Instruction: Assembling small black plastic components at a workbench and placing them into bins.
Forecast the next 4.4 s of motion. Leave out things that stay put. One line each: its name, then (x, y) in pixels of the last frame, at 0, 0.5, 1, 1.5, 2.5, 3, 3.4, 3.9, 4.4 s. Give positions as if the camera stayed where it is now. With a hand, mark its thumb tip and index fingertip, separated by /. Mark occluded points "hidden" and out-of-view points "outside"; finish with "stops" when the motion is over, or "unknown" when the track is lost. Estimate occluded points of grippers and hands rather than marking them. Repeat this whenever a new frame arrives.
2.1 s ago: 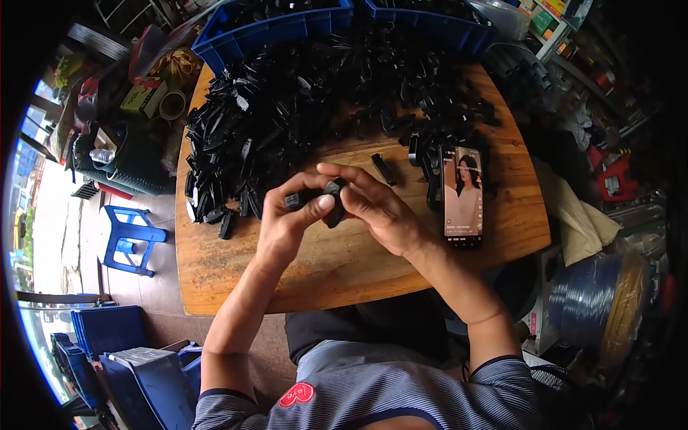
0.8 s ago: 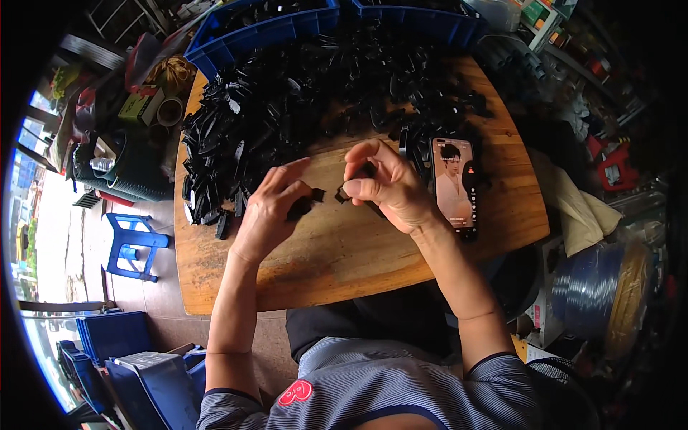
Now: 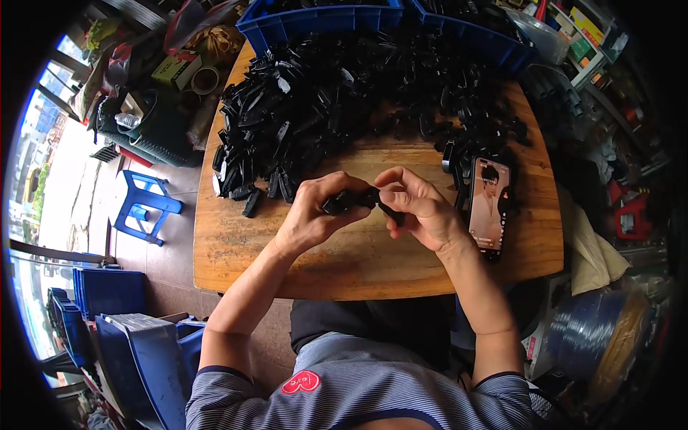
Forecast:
bunch of black plastic clips: (340, 201) (340, 193) (351, 204) (327, 157) hidden hidden hidden hidden hidden
black plastic clip piece: (387, 207) (372, 211) (376, 197) hidden hidden hidden hidden hidden hidden
black plastic clip: hidden hidden hidden (407, 205) (415, 179) (386, 190) (377, 187) (378, 197) (343, 141)
left hand: (367, 214)/(366, 192) (368, 210)/(369, 195) (373, 219)/(372, 201) (327, 156)/(344, 135) (352, 168)/(360, 140) (376, 200)/(372, 167) (375, 201)/(376, 180) (372, 202)/(371, 193) (359, 143)/(358, 124)
right hand: (388, 193)/(375, 183) (382, 205)/(364, 181) (375, 195)/(371, 186) (403, 217)/(411, 197) (388, 184)/(396, 171) (381, 193)/(387, 184) (392, 182)/(388, 175) (387, 185)/(380, 169) (410, 103)/(418, 82)

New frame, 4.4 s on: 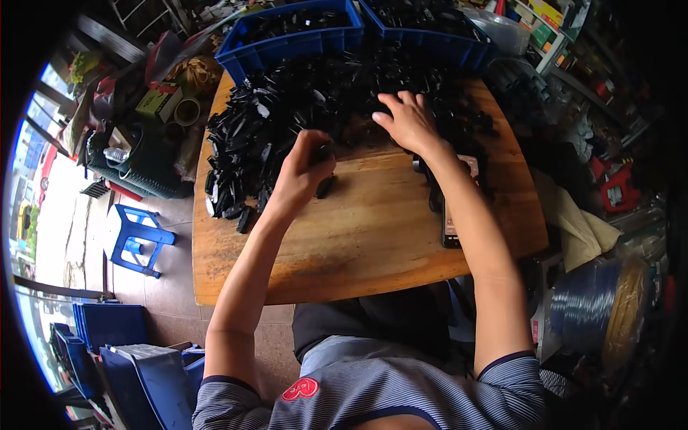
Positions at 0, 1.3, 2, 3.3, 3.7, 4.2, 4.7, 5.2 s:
black plastic clip: (319, 157) (320, 179) (332, 196) (321, 203) (330, 194) (324, 200) (302, 167) (236, 21)
black plastic clip piece: hidden (368, 164) (365, 187) hidden hidden hidden hidden hidden
black plastic clip piece: hidden (362, 235) (362, 235) (371, 199) (363, 185) (371, 204) hidden hidden
black plastic clip: hidden hidden hidden hidden hidden hidden (384, 154) (366, 187)
left hand: (333, 156)/(331, 140) (340, 185)/(330, 159) (356, 202)/(350, 176) (313, 202)/(332, 188) (350, 202)/(351, 180) (347, 208)/(346, 190) (323, 172)/(326, 163) (244, 8)/(241, 7)
right hand: (377, 115)/(383, 95) (369, 171)/(367, 159) (364, 176)/(355, 172) (362, 208)/(365, 192) (372, 185)/(372, 177) (363, 191)/(360, 190) (376, 161)/(387, 140) (368, 191)/(367, 177)

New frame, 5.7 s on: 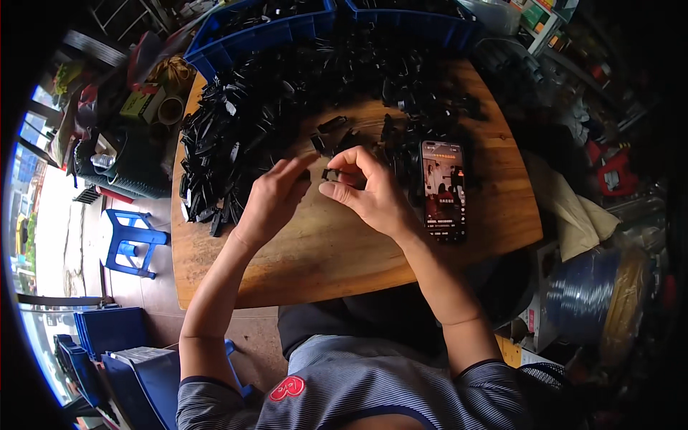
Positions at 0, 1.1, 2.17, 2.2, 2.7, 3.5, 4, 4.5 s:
black plastic clip: (342, 177) (324, 188) (315, 152) (310, 155) (290, 189) (296, 195) (303, 139) (305, 169)
black plastic clip piece: hidden hidden (338, 158) (336, 160) (329, 175) (326, 183) hidden hidden
black plastic clip piece: hidden hidden hidden hidden hidden hidden (361, 180) (347, 180)
left hand: (305, 184)/(312, 160) (325, 200)/(321, 179) (322, 158)/(310, 150) (320, 163)/(311, 156) (317, 193)/(309, 179) (324, 195)/(329, 179) (315, 147)/(326, 125) (323, 181)/(320, 158)
right hand: (324, 185)/(332, 166) (340, 181)/(334, 179) (344, 168)/(345, 152) (345, 166)/(346, 148) (344, 172)/(332, 163) (325, 178)/(321, 170) (363, 189)/(362, 165) (347, 208)/(335, 165)

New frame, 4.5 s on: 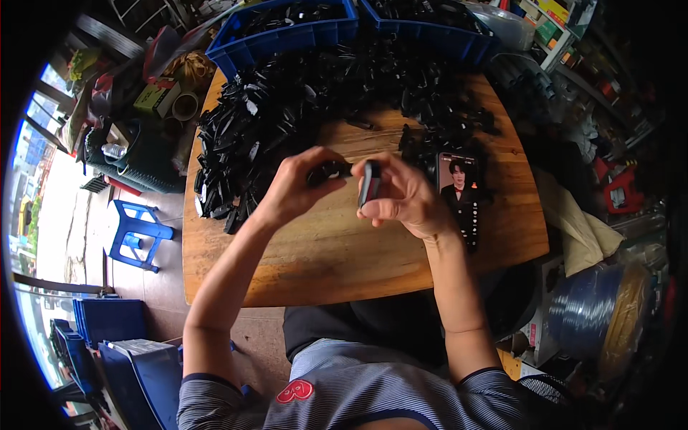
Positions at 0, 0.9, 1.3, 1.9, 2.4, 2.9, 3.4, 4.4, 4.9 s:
black plastic clip: (326, 172) (310, 202) (305, 197) (260, 105) hidden hidden hidden hidden hidden
black plastic clip piece: (369, 185) (342, 194) (329, 207) hidden hidden hidden hidden hidden hidden
left hand: (343, 185)/(341, 162) (328, 212)/(324, 190) (328, 207)/(327, 193) (267, 81)/(272, 79) (345, 70)/(335, 51) (242, 117)/(248, 102) (226, 108)/(228, 92) (361, 114)/(366, 93) (346, 135)/(364, 107)
right hand: (368, 212)/(357, 170) (348, 188)/(360, 185) (331, 200)/(325, 189) (385, 188)/(387, 166) (384, 193)/(377, 177) (380, 196)/(373, 178) (359, 198)/(354, 181) (369, 196)/(365, 181) (356, 204)/(351, 196)

